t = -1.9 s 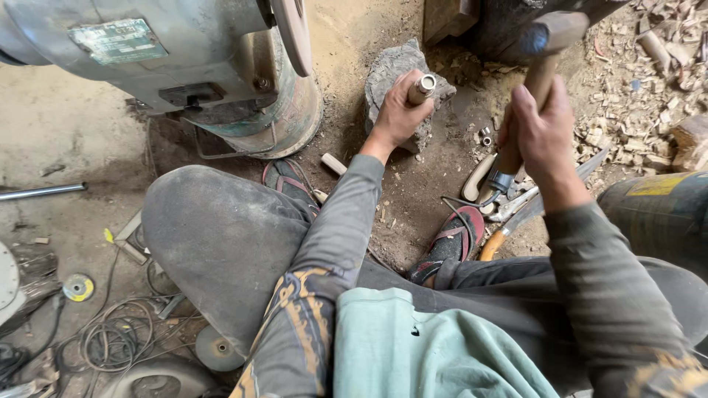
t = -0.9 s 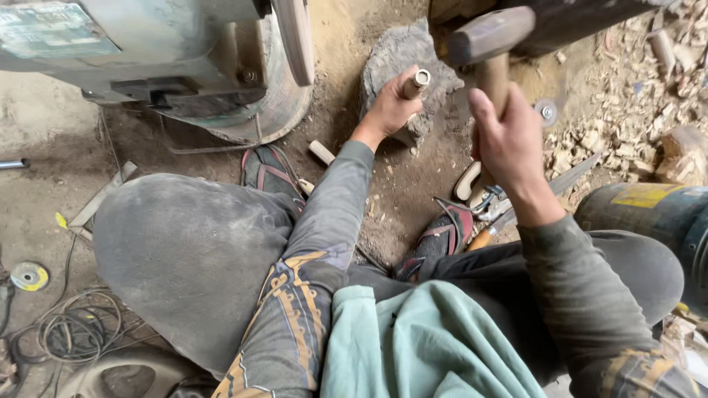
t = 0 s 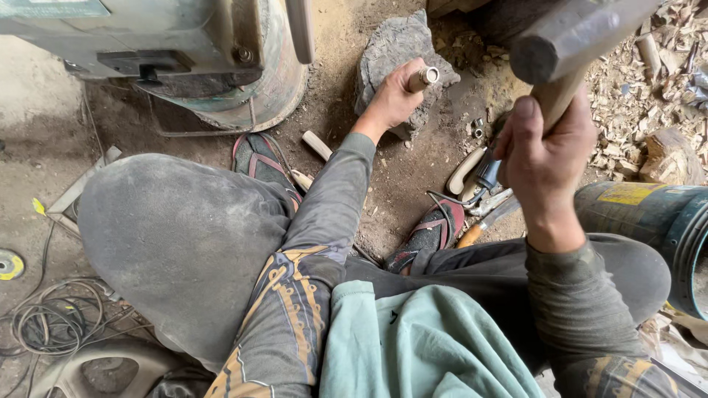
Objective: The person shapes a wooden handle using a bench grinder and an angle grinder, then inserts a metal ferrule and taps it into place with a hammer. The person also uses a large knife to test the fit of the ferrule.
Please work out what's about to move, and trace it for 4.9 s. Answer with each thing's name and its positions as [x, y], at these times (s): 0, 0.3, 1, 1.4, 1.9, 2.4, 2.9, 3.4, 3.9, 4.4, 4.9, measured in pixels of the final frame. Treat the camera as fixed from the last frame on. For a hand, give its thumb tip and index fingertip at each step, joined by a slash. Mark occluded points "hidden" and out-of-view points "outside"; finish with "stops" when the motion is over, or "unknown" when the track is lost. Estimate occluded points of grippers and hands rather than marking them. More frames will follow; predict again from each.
wooden handle with metal ferrule: [416, 84] [416, 94] [408, 87] [427, 106] [446, 122] [454, 154] [424, 173] [410, 191] [418, 203] [389, 215] [394, 220]
wooden-handled hammer: [556, 88] [461, 92] [496, 121] [458, 153] [473, 169] stops
large knife with orange handle: [507, 208] [507, 208] [507, 208] [507, 208] [521, 198] [551, 209] outside [419, 245] [383, 231] [546, 179] [402, 287]
left hand: [419, 92]/[420, 87] [415, 91]/[423, 84] [423, 84]/[414, 51] [435, 81]/[449, 77] [481, 99]/[476, 94] [490, 158]/[474, 138] [454, 180]/[427, 171] [418, 217]/[412, 205] [420, 227]/[418, 196] [412, 223]/[403, 219] [423, 232]/[396, 228]
right hand: [526, 104]/[525, 88] [453, 107]/[460, 119] [462, 120]/[462, 135] [421, 152]/[432, 160] [467, 202]/[482, 210] [518, 190]/[507, 191] [559, 190]/[532, 206] [422, 244]/[455, 225] [410, 259]/[445, 229] [484, 248]/[476, 231] [412, 290]/[435, 240]

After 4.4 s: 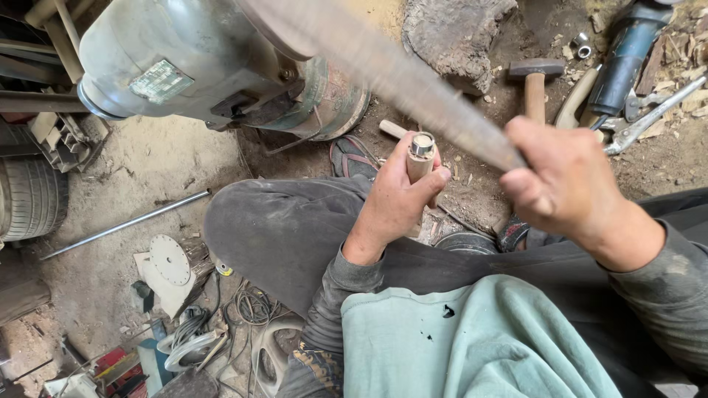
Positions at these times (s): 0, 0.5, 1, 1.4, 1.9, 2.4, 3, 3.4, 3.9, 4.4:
wooden handle with metal ferrule: [419, 169] [425, 173] [429, 182] [427, 165] [420, 171] [427, 176] [404, 165] [416, 170] stops
large knife with orange handle: [415, 88] [353, 223] [340, 229] [337, 205] [337, 228] [353, 221] [323, 219] [345, 216] [336, 220] [328, 200]
left hand: [446, 172]/[438, 170] [458, 178]/[432, 180] [450, 200]/[426, 184] [442, 191]/[431, 171] [450, 189]/[435, 178] [451, 191]/[426, 181] [442, 172]/[423, 157] [446, 174]/[420, 168] [446, 168]/[412, 175] [442, 167]/[421, 166]
right hand: [504, 179]/[526, 163] [439, 236]/[467, 184] [446, 241]/[484, 192] [431, 218]/[486, 180] [443, 237]/[484, 189] [443, 234]/[469, 185] [437, 232]/[481, 190] [433, 226]/[455, 182] [438, 230]/[473, 188] [439, 222]/[470, 185]

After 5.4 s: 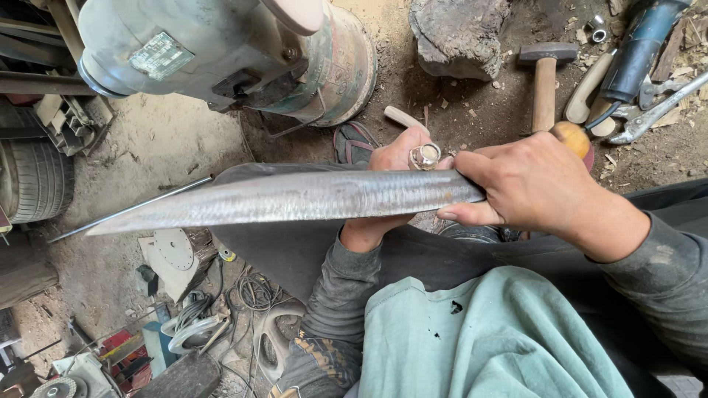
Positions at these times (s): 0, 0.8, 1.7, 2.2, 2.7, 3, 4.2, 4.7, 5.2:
wooden handle with metal ferrule: [424, 159] [425, 163] [421, 88] [422, 88] [424, 85] [425, 86] [417, 103] stops
large knife with orange handle: [343, 196] [457, 56] [471, 51] [451, 63] [450, 56] [476, 31] [438, 59] [448, 63] [444, 71]
left hand: [454, 161]/[429, 154] [461, 165]/[437, 146] [434, 80]/[425, 72] [435, 82]/[445, 65] [430, 80]/[439, 68] [437, 78]/[431, 74] [429, 77]/[431, 72] [436, 84]/[427, 95] [433, 93]/[424, 97]
right hand: [445, 213]/[461, 169] [495, 138]/[541, 131] [492, 66]/[500, 116] [471, 76]/[487, 118] [459, 72]/[481, 112] [478, 46]/[493, 93] [451, 63]/[477, 92] [469, 76]/[487, 119] [466, 81]/[484, 125]

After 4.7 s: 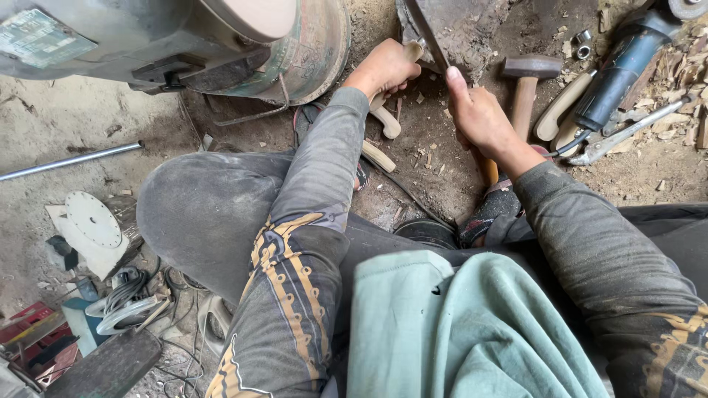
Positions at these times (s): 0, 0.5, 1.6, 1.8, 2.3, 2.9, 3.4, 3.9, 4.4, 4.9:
large knife with orange handle: [435, 51] [429, 57] [432, 54] [427, 56] [429, 52] [424, 56] [435, 48] [434, 51] [453, 32] [431, 58]
left hand: [417, 67]/[405, 78] [412, 77]/[402, 79] [416, 75]/[405, 80] [414, 77]/[404, 83] [417, 76]/[406, 81] [416, 70]/[410, 79] [420, 68]/[411, 63] [422, 69]/[410, 65] [416, 70]/[402, 67] [413, 70]/[410, 64]
right hand: [456, 71]/[466, 121] [450, 74]/[461, 124] [450, 73]/[462, 124] [443, 74]/[460, 121] [447, 68]/[461, 119] [429, 77]/[448, 110] [453, 67]/[467, 118] [450, 70]/[465, 121] [459, 38]/[476, 80] [445, 77]/[460, 125]

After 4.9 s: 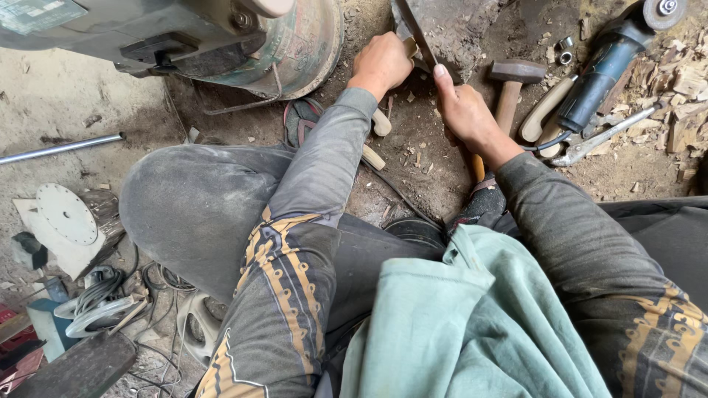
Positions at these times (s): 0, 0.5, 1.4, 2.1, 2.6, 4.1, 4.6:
wooden handle with metal ferrule: [391, 80] [388, 81] [384, 81] [381, 77] [379, 79] [462, 51] [494, 33]
large knife with orange handle: [424, 49] [410, 43] [419, 46] [417, 39] [407, 50] [693, 78] [684, 157]
left hand: [406, 61]/[402, 55] [405, 58]/[406, 52] [407, 68]/[392, 69] [408, 66]/[392, 68] [404, 63]/[400, 71] outside/[499, 13] outside/[506, 27]
right hand: [438, 67]/[452, 117] [423, 59]/[446, 98] [434, 68]/[447, 115] [436, 61]/[450, 114] [416, 72]/[444, 95] [610, 107]/[626, 123] [618, 129]/[650, 146]

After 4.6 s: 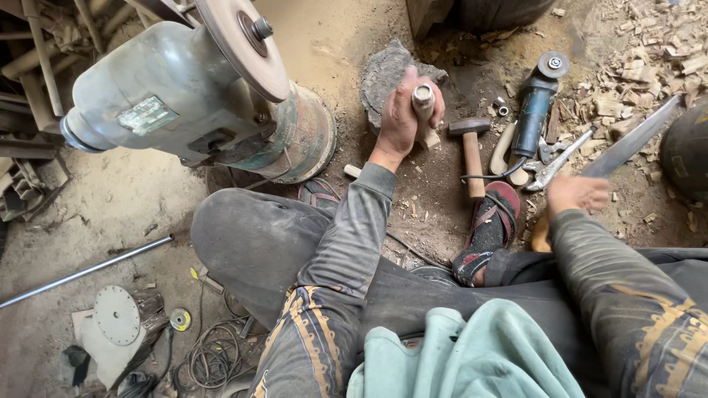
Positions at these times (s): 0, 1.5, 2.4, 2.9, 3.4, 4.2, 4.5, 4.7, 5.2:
wooden handle with metal ferrule: [424, 111] [434, 89] [437, 89] [436, 88] [433, 91] [415, 148] [405, 189] [382, 209] [366, 234]
wooden-handled hammer: [471, 150] [468, 107] [463, 89] [473, 65] [478, 101] [471, 163] [456, 174] [436, 199] [386, 272]
left hand: [406, 75]/[433, 107] [443, 97]/[437, 92] [446, 90]/[446, 84] [444, 90]/[442, 87] [442, 95]/[433, 70] [407, 129]/[427, 91] [396, 168]/[411, 137] [372, 194]/[389, 165] [348, 228]/[372, 197]
right hand: [568, 174]/[601, 183] [462, 119]/[467, 94] [453, 89]/[462, 90] [476, 77]/[490, 51] [471, 115]/[490, 115] [457, 150]/[457, 154] [447, 163]/[442, 172] [426, 188]/[435, 194] [426, 188]/[382, 181]

